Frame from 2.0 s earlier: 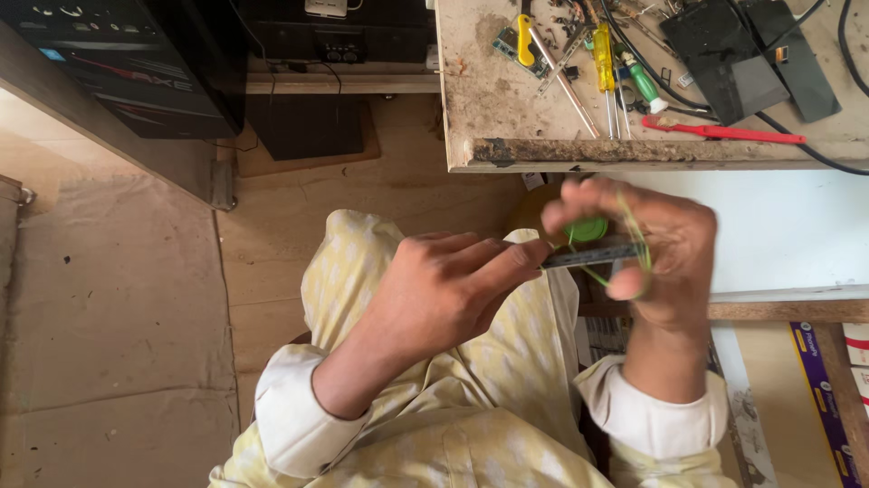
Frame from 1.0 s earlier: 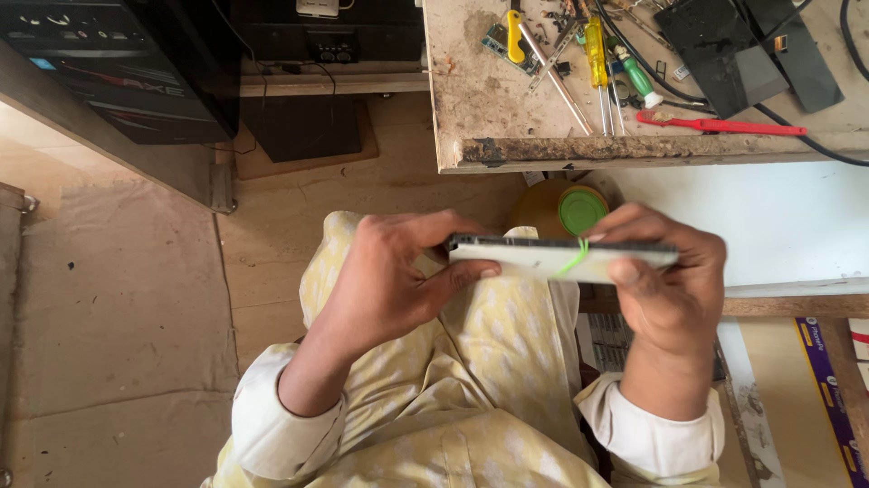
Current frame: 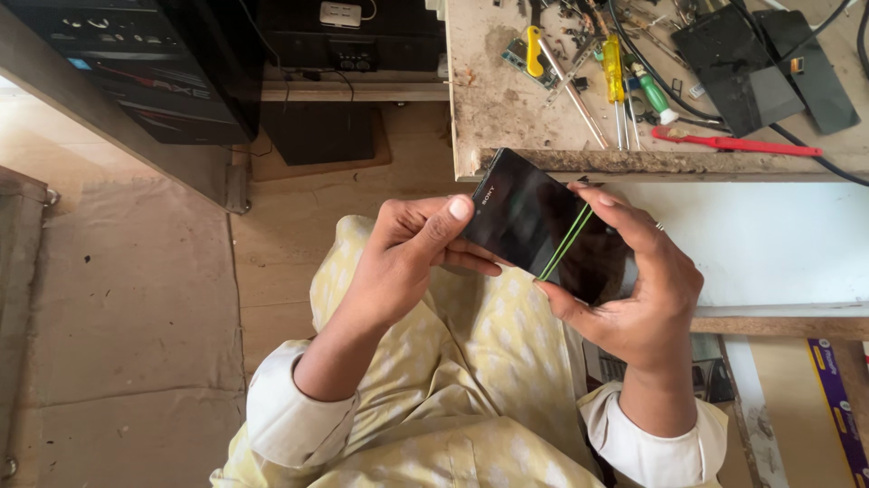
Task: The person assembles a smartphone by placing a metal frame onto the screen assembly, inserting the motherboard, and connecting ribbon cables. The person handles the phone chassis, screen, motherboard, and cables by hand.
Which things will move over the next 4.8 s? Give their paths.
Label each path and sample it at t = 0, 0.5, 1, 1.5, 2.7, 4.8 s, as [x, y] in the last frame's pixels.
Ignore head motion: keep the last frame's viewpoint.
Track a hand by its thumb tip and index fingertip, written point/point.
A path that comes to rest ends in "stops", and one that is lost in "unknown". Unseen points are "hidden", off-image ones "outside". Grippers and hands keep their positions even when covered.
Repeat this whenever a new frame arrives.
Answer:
black Sony smartphone: [546, 226] [533, 213] [519, 211] [518, 212] [551, 179] hidden
green rubber band: [565, 241] [555, 225] [534, 237] [526, 240] [556, 210] hidden
left hand: [461, 203]/[504, 212] [453, 197]/[484, 191] [465, 206]/[479, 182] [467, 207]/[478, 182] [503, 228]/[513, 215] unknown
right hand: [537, 274]/[600, 196] [526, 255]/[575, 166] [498, 255]/[576, 194] [486, 253]/[566, 200] [586, 217]/[575, 194] [566, 218]/[567, 183]

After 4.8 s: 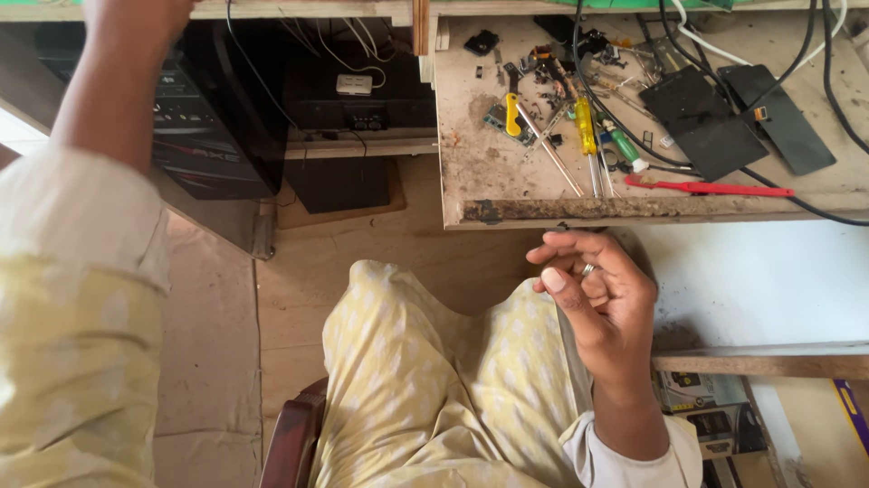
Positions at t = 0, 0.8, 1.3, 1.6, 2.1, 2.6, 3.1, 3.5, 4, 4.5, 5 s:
black phone screen assembly with orange ribbon cable: [702, 123] [702, 123] [702, 123] [745, 83] [815, 67] [671, 136] stops
thin black open phone frame: hidden hidden hidden hidden hidden hidden hidden [781, 59] [470, 173] [461, 264] [433, 292]
right hand: [550, 272]/[551, 238] [592, 233]/[596, 217] [673, 132]/[726, 88] [721, 107]/[751, 82] [812, 81]/[798, 67] [690, 83]/[697, 73] [687, 64]/[693, 60] [772, 49]/[778, 64] [567, 290]/[578, 284] [686, 76]/[684, 70] [656, 86]/[680, 73]

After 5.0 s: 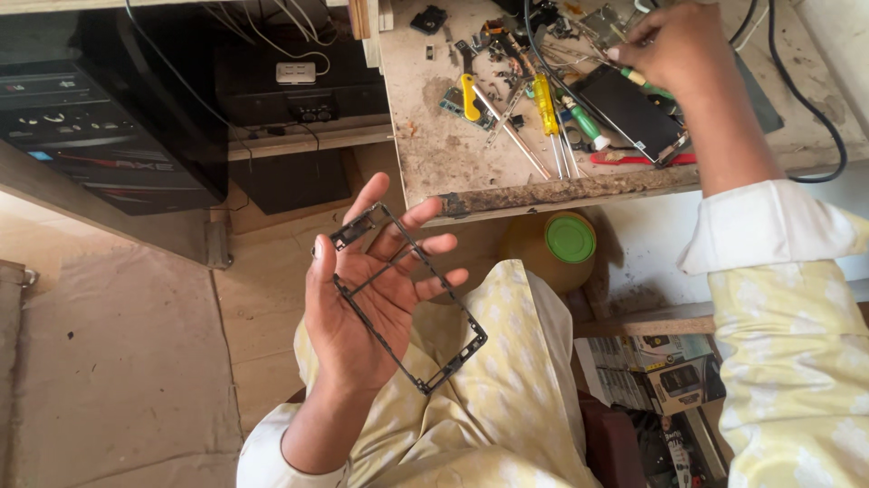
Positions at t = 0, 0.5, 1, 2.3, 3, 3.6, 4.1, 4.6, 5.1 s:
thin black open phone frame: [405, 297] [397, 294] [398, 295] [402, 299] [445, 312] [453, 303] [447, 321] [423, 315] [432, 292]
thin metal phone plate with black reverse side: hidden hidden hidden hidden [630, 266] [592, 243] [536, 240] [475, 285] [459, 284]
left hand: [316, 239]/[382, 180] [306, 238]/[376, 178] [308, 238]/[378, 181] [331, 241]/[411, 199] [406, 259]/[460, 229] [415, 248]/[457, 228] [408, 261]/[458, 243] [374, 263]/[383, 263] [401, 253]/[391, 233]
right hand: [612, 57]/[635, 43] [614, 60]/[642, 21] [609, 60]/[652, 36] unknown

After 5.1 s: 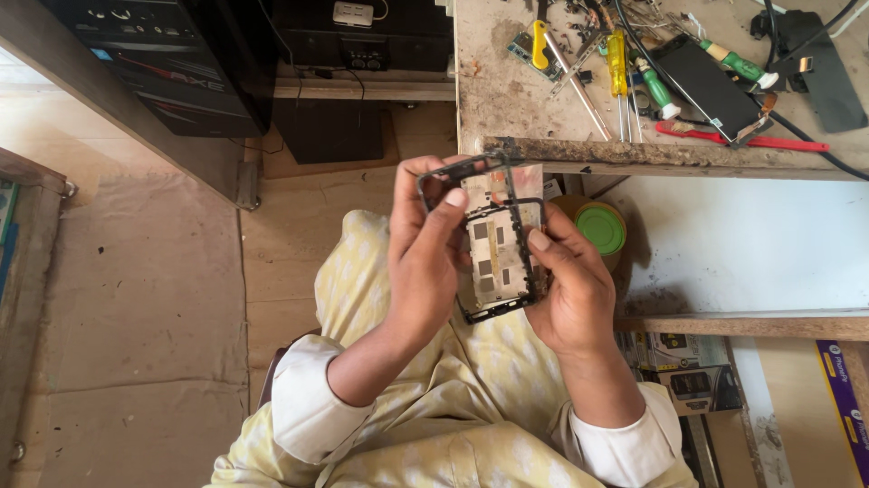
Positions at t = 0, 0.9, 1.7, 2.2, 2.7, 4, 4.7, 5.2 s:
black phone screen assembly with orange ribbon cable: [707, 88] [707, 88] [707, 88] [707, 88] [707, 88] [707, 88] [709, 77] [843, 129]
thin black open phone frame: [478, 237] [494, 243] [505, 250] [505, 252] [505, 253] [500, 240] [491, 237] [501, 242]
thin metal phone plate with black reverse side: [502, 237] [495, 244] [505, 253] [505, 255] [505, 256] [501, 243] [492, 240] [501, 244]
left hand: [454, 192]/[446, 172] [443, 185]/[480, 154] [455, 190]/[484, 170] [457, 193]/[485, 170] [455, 191]/[486, 169] [444, 174]/[513, 177] [434, 165]/[504, 167] [446, 165]/[516, 170]
right hand: [539, 235]/[509, 200] [499, 249]/[497, 214] [500, 254]/[518, 220] [494, 257]/[508, 221] [494, 259]/[507, 221] [596, 229]/[571, 216] [698, 116]/[746, 60] [842, 177]/[810, 112]

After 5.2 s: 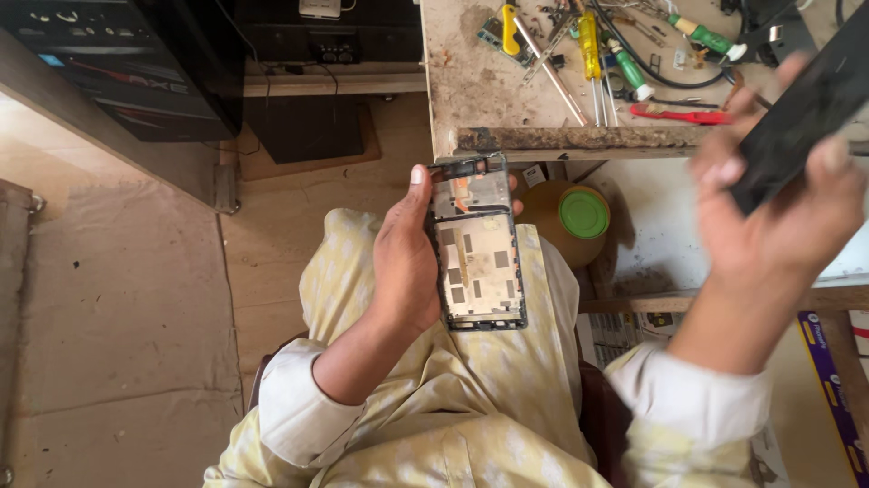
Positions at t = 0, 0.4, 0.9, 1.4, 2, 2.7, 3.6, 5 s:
black phone screen assembly with orange ribbon cable: [808, 111] [582, 195] [557, 204] [573, 204] [557, 233] [520, 233] [484, 264] [517, 233]
thin black open phone frame: [477, 241] [478, 243] [453, 232] [449, 227] [408, 240] [425, 238] [457, 256] [419, 292]
thin metal phone plate with black reverse side: [477, 244] [478, 245] [455, 234] [450, 229] [417, 242] [431, 244] [467, 207] [502, 232]
left hand: [414, 167]/[487, 167] [415, 173]/[465, 154] [417, 176]/[432, 148] [414, 171]/[416, 140] [364, 183]/[432, 139] [404, 177]/[421, 144] [458, 202]/[417, 135] [466, 185]/[477, 219]
right hand: [809, 159]/[777, 94] [597, 215]/[581, 190] [635, 194]/[554, 170] [619, 214]/[554, 168] [592, 246]/[544, 192] [558, 237]/[507, 195] [498, 239]/[475, 196] [522, 248]/[514, 183]

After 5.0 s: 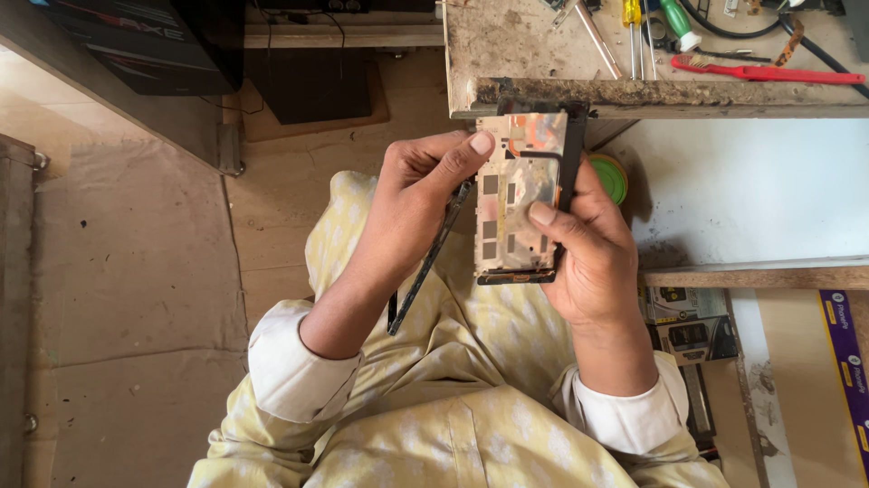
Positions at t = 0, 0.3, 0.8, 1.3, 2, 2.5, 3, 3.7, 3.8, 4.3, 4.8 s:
black phone screen assembly with orange ribbon cable: [535, 194] [535, 196] [553, 190] [555, 191] [553, 189] [588, 161] [590, 157] [584, 123] [587, 121] [585, 117] [529, 137]
thin black open phone frame: [428, 255] [425, 257] [437, 270] [442, 274] [438, 274] [431, 296] [441, 292] [446, 283] [446, 282] [447, 280] [460, 210]
thin metal phone plate with black reverse side: [519, 192] [523, 195] [552, 194] [555, 197] [551, 194] [585, 165] [587, 161] [581, 126] [584, 124] [582, 120] [526, 143]
left hand: [483, 138]/[493, 178] [494, 156]/[508, 174] [507, 173]/[538, 160] [517, 181]/[530, 178] [515, 174]/[523, 188] [521, 234]/[531, 204] [526, 229]/[501, 226] [519, 210]/[491, 208] [520, 210]/[491, 208] [522, 200]/[507, 198] [481, 143]/[471, 125]
right hand: [540, 210]/[534, 140] [541, 216]/[537, 146] [579, 203]/[560, 138] [572, 199]/[563, 145] [569, 195]/[557, 160] [602, 168]/[596, 135] [598, 170]/[596, 139] [561, 209]/[593, 130] [560, 208]/[590, 133] [560, 200]/[590, 127] [520, 216]/[549, 140]

